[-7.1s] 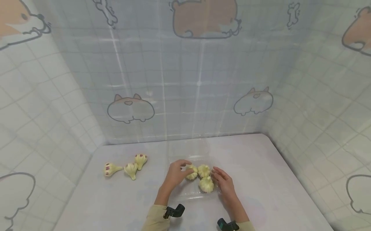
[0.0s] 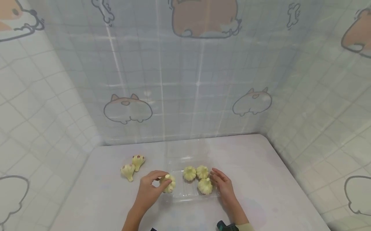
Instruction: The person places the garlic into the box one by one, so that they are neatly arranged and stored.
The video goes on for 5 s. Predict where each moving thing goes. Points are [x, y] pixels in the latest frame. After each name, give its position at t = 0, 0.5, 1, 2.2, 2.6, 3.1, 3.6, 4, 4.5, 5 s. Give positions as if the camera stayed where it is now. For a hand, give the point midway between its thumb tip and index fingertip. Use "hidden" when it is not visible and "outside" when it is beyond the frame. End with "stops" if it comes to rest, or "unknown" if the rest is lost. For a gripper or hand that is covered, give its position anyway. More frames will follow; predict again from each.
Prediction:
white garlic bulb with purple marks: [168, 184] [178, 184] [184, 186] [190, 188] stops
left hand: [162, 180] [173, 180] [179, 182] [185, 186] [185, 186] [186, 186] [186, 186] [186, 186] [186, 186] [180, 182]

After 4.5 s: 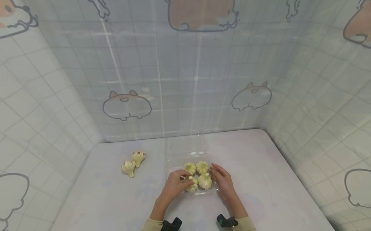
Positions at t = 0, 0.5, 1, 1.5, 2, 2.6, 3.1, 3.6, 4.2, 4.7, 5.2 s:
white garlic bulb: [128, 167] [128, 167] [128, 167] [128, 167] [128, 167] [128, 167] [129, 165] [132, 164] [133, 165] [139, 170] [149, 165]
left hand: [186, 181] [180, 177] [166, 174] [149, 174] [130, 179] [119, 175] [118, 174] [120, 175] [118, 173] [127, 167] [138, 162]

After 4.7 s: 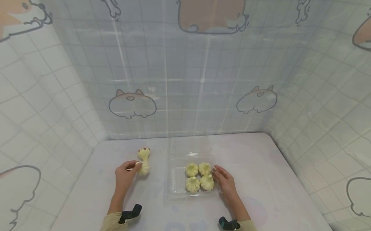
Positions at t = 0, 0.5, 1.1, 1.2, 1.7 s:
white garlic bulb: [143, 168] [153, 164] [167, 160] [169, 160] [177, 165]
left hand: [130, 164] [142, 160] [157, 156] [160, 157] [168, 161]

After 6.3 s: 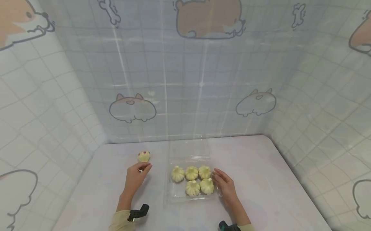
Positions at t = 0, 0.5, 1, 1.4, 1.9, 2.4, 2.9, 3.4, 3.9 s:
white garlic bulb with purple marks: [144, 157] [144, 157] [144, 157] [144, 156] [148, 155] [147, 158] [146, 162] [153, 166] [163, 173]
left hand: [142, 167] [134, 169] stops

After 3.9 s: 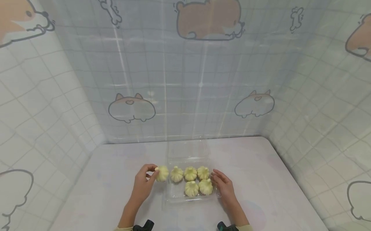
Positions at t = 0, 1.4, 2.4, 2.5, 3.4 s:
white garlic bulb with purple marks: [162, 173] [176, 185] [176, 188] stops
left hand: [149, 170] [167, 182] [168, 185] stops

